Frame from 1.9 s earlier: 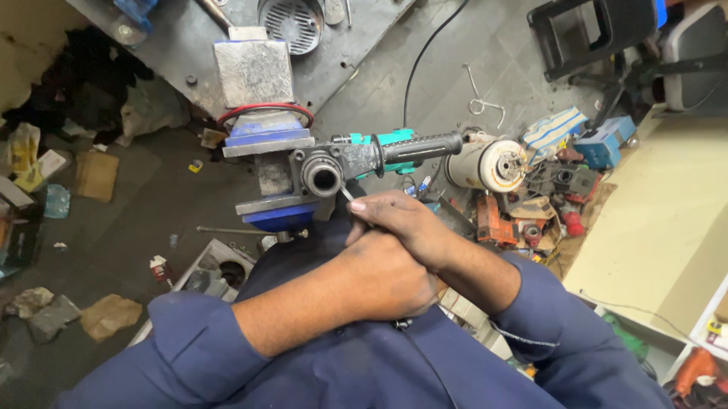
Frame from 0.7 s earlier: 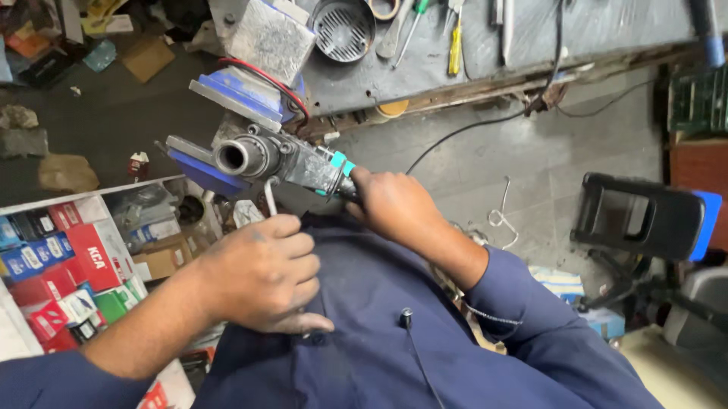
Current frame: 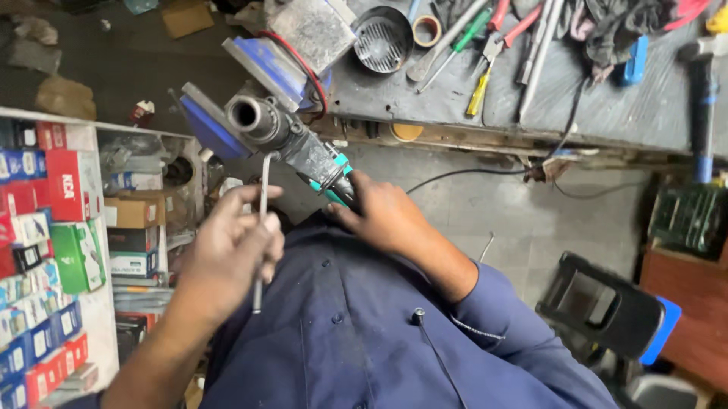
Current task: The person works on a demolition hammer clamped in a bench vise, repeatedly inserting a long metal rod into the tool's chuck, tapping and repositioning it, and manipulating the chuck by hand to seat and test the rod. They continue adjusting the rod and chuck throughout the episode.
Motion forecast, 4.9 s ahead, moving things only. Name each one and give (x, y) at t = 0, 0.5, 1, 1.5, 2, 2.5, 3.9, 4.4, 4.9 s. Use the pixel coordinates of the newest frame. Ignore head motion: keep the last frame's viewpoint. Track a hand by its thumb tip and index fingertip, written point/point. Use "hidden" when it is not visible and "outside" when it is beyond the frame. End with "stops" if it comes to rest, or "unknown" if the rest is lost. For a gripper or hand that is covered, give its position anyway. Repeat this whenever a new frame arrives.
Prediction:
long silver hex key: (262, 229) (139, 222) outside (251, 9) outside (227, 8) outside (200, 8) (338, 66)
left hand: (275, 217)/(276, 195) (147, 230)/(167, 208) outside outside (250, 82)/(255, 56) (248, 91)/(244, 61) (258, 98)/(251, 91) (253, 101)/(247, 75) (270, 86)/(283, 74)
right hand: (332, 210)/(353, 189) (344, 228)/(354, 171) (362, 162)/(367, 126) (348, 41)/(342, 33) outside outside outside outside (423, 17)/(403, 61)

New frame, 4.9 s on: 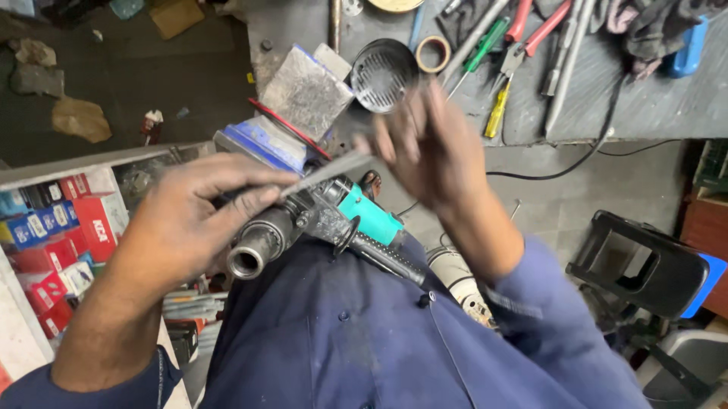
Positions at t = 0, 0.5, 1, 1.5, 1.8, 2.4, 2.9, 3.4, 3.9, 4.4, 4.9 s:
long silver hex key: (341, 165) (329, 237) (335, 154) (178, 128) (173, 141) (168, 149) (167, 152) (218, 103) (248, 100) (326, 245) (328, 245)
left hand: (272, 196)/(284, 177) (230, 220)/(281, 203) (247, 205)/(259, 176) (241, 195)/(238, 151) (245, 208)/(241, 167) (242, 212)/(231, 188) (244, 206)/(232, 188) (257, 206)/(255, 183) (260, 202)/(256, 189) (245, 215)/(277, 199) (221, 217)/(274, 206)
right hand: (431, 102)/(412, 146) (388, 269)/(381, 273) (404, 144)/(405, 112) (134, 105)/(146, 117) (139, 125)/(148, 137) (114, 126)/(112, 128) (128, 125)/(130, 136) (203, 58)/(180, 27) (251, 47)/(229, 25) (388, 283)/(379, 291) (395, 282)/(384, 287)

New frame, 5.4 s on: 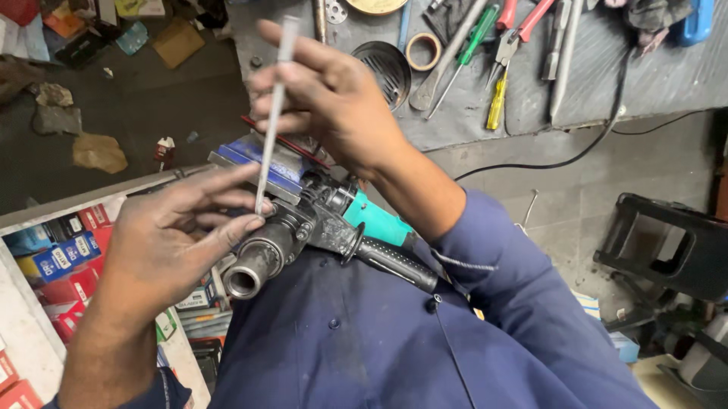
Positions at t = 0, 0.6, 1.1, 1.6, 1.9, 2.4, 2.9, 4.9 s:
long silver hex key: (273, 119) (259, 104) (334, 246) (308, 123) (217, 126) (182, 151) (166, 171) (324, 206)
left hand: (251, 222)/(252, 166) (258, 216)/(256, 190) (246, 228)/(279, 210) (248, 223)/(252, 174) (251, 227)/(231, 142) (247, 210)/(195, 169) (244, 221)/(245, 207) (312, 214)/(304, 154)
right hand: (289, 73)/(272, 31) (264, 75)/(252, 55) (385, 274)/(382, 277) (337, 88)/(325, 49) (186, 71)/(159, 40) (139, 124)/(121, 118) (121, 153)/(114, 159) (459, 163)/(427, 238)

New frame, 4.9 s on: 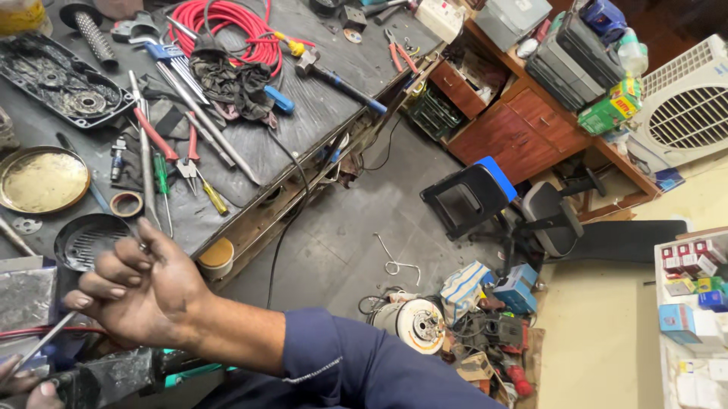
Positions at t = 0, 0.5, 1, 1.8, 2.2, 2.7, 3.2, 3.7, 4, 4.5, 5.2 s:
long silver hex key: (66, 320) (116, 366) (106, 344) (114, 327) (101, 304) outside outside outside outside outside (10, 279)
right hand: (138, 218)/(149, 269) (188, 301)/(198, 355) (171, 310)/(143, 313) (199, 305)/(194, 322) (170, 265)/(155, 265) outside outside outside outside outside (20, 192)/(51, 215)

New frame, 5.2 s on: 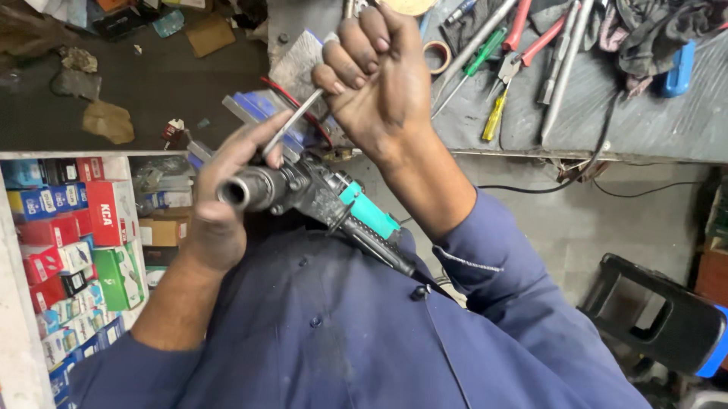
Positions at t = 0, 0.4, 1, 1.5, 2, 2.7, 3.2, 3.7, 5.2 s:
long silver hex key: (315, 97) (332, 121) (335, 153) (328, 167) (333, 168) (384, 137) (385, 166) (370, 133) (256, 250)
left hand: (210, 204)/(283, 119) (282, 181)/(288, 147) (268, 188)/(278, 172) (253, 194)/(266, 178) (251, 219)/(268, 157) (236, 196)/(216, 181) (222, 204)/(209, 194) (239, 196)/(229, 183) (164, 256)/(234, 229)
right hand: (384, 0)/(383, 48) (413, 65)/(412, 104) (429, 137)/(414, 174) (418, 176)/(392, 202) (426, 162)/(399, 194) (448, 130)/(425, 126) (444, 168)/(429, 151) (426, 103)/(400, 94) (270, 306)/(217, 294)

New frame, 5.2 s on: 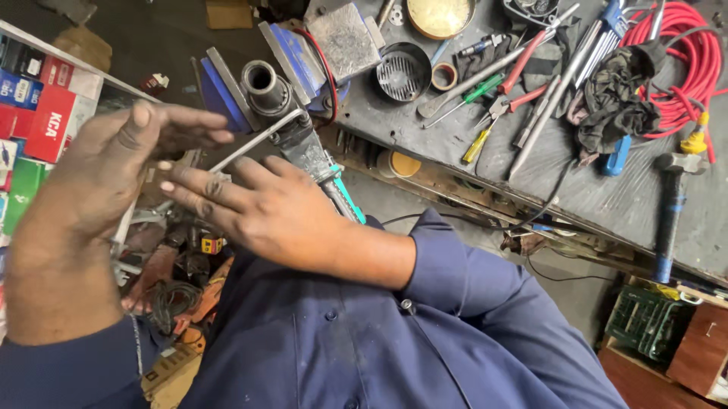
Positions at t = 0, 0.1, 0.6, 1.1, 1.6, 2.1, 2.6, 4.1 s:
long silver hex key: (233, 157) (233, 163) (235, 167) (257, 195) (347, 45) (293, 45) (288, 45) (219, 183)
left hand: (144, 112)/(215, 135) (163, 106)/(218, 131) (246, 146)/(264, 151) (246, 142)/(260, 144) (299, 115)/(296, 94) (285, 122)/(283, 109) (285, 129)/(284, 105) (274, 172)/(275, 163)
right hand: (225, 220)/(178, 182) (220, 215)/(183, 179) (229, 212)/(205, 192) (265, 240)/(245, 239) (379, 17)/outside outside outside (314, 250)/(284, 251)

